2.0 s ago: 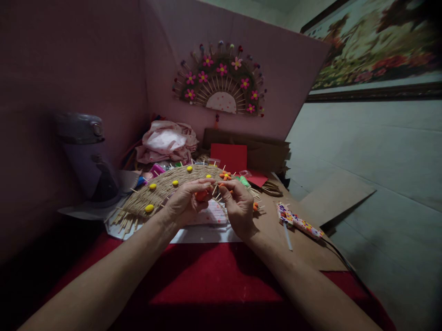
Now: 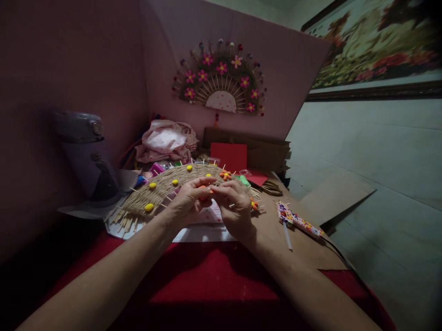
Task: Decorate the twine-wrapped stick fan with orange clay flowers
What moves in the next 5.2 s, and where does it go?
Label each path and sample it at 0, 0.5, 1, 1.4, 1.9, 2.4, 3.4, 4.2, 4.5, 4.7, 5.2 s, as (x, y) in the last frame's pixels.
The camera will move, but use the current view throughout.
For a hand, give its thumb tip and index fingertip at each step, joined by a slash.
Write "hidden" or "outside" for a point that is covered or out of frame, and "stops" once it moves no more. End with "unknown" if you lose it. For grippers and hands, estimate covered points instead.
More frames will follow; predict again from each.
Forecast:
small orange clay petal: (212, 191) (221, 185) (217, 187) (214, 188) hidden hidden (217, 187) hidden hidden hidden hidden
left hand: (215, 190)/(215, 180) (214, 190)/(216, 179) (219, 184)/(216, 192) (216, 179)/(214, 192) (217, 183)/(213, 195) (216, 182)/(211, 193) (217, 187)/(216, 193) (211, 187)/(215, 182) stops
right hand: (217, 194)/(211, 190) (223, 188)/(218, 183) (217, 190)/(214, 189) (218, 189)/(216, 190) (216, 190)/(215, 186) (214, 190)/(214, 189) (217, 189)/(214, 185) (208, 196)/(207, 192) stops

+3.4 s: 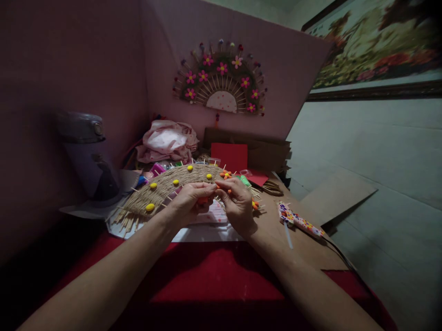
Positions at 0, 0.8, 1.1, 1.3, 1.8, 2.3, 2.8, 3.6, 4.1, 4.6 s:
orange clay lump: (202, 200) (206, 194) (206, 195) (207, 196) (206, 196) (206, 193) (199, 191) (203, 200) stops
left hand: (218, 187)/(216, 193) (211, 187)/(215, 182) (211, 187)/(216, 183) (211, 188)/(216, 183) (211, 186)/(213, 182) (208, 185)/(212, 181) (203, 181)/(207, 180) (219, 184)/(212, 195) (218, 183)/(213, 194) (217, 184)/(208, 195)
right hand: (218, 189)/(214, 184) (209, 195)/(208, 192) (212, 193)/(209, 194) (215, 188)/(211, 192) (210, 192)/(210, 194) (210, 194)/(209, 190) (221, 183)/(220, 186) (217, 188)/(215, 184) stops

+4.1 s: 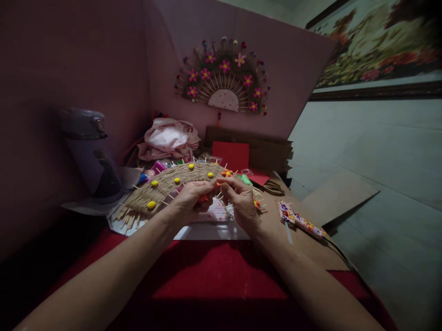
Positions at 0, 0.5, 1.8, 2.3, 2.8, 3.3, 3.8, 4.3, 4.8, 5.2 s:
left hand: (219, 182)/(214, 192) (219, 183)/(210, 194) (219, 183)/(210, 194) (220, 190)/(221, 184) (218, 182)/(215, 189) stops

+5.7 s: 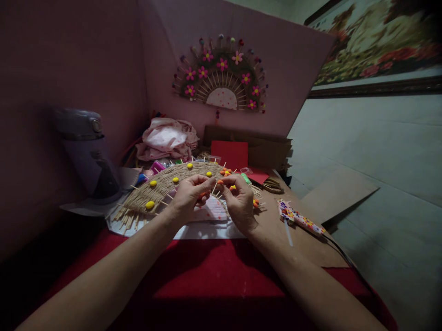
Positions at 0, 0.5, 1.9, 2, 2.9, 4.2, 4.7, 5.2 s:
small orange clay petal: (220, 182) (217, 185) (213, 186) (214, 184) (213, 184) (213, 173) stops
left hand: (217, 178)/(211, 186) (219, 182)/(215, 189) (216, 179)/(209, 191) (216, 179)/(210, 191) (214, 176)/(209, 188) (202, 189)/(201, 194) stops
right hand: (220, 184)/(220, 184) (217, 188)/(215, 184) (215, 188)/(213, 187) (215, 188)/(213, 185) (216, 187)/(214, 186) (214, 173)/(215, 174) stops

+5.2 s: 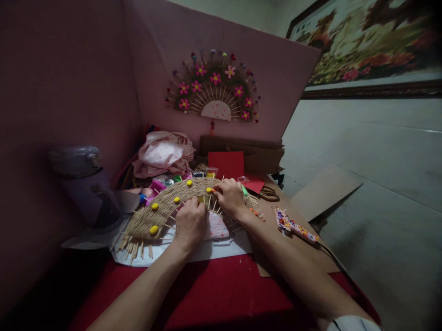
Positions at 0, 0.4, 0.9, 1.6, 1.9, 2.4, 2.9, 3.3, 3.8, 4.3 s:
right hand: (213, 190)/(214, 191) (215, 194)/(211, 190) (219, 197)/(216, 192) (216, 197)/(214, 190) (215, 198)/(212, 189) (215, 195)/(212, 186) (213, 195)/(209, 188) (214, 194)/(210, 186) (212, 190)/(212, 190) (211, 191)/(211, 190)

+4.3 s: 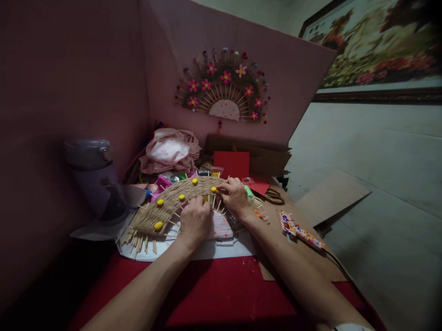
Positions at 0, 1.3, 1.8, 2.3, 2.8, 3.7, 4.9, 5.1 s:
orange clay lump: hidden hidden (207, 198) (214, 204) (213, 201) (213, 207) stops
left hand: (208, 208)/(207, 212) (208, 208)/(207, 211) (210, 193)/(208, 184) (217, 196)/(217, 197) (220, 201)/(217, 198) (218, 200)/(213, 198) (220, 201)/(216, 202) (220, 204)/(215, 203)
right hand: (216, 190)/(216, 189) (222, 195)/(219, 191) (221, 200)/(217, 192) (217, 207)/(215, 201) (218, 207)/(216, 201) (221, 205)/(220, 207) stops

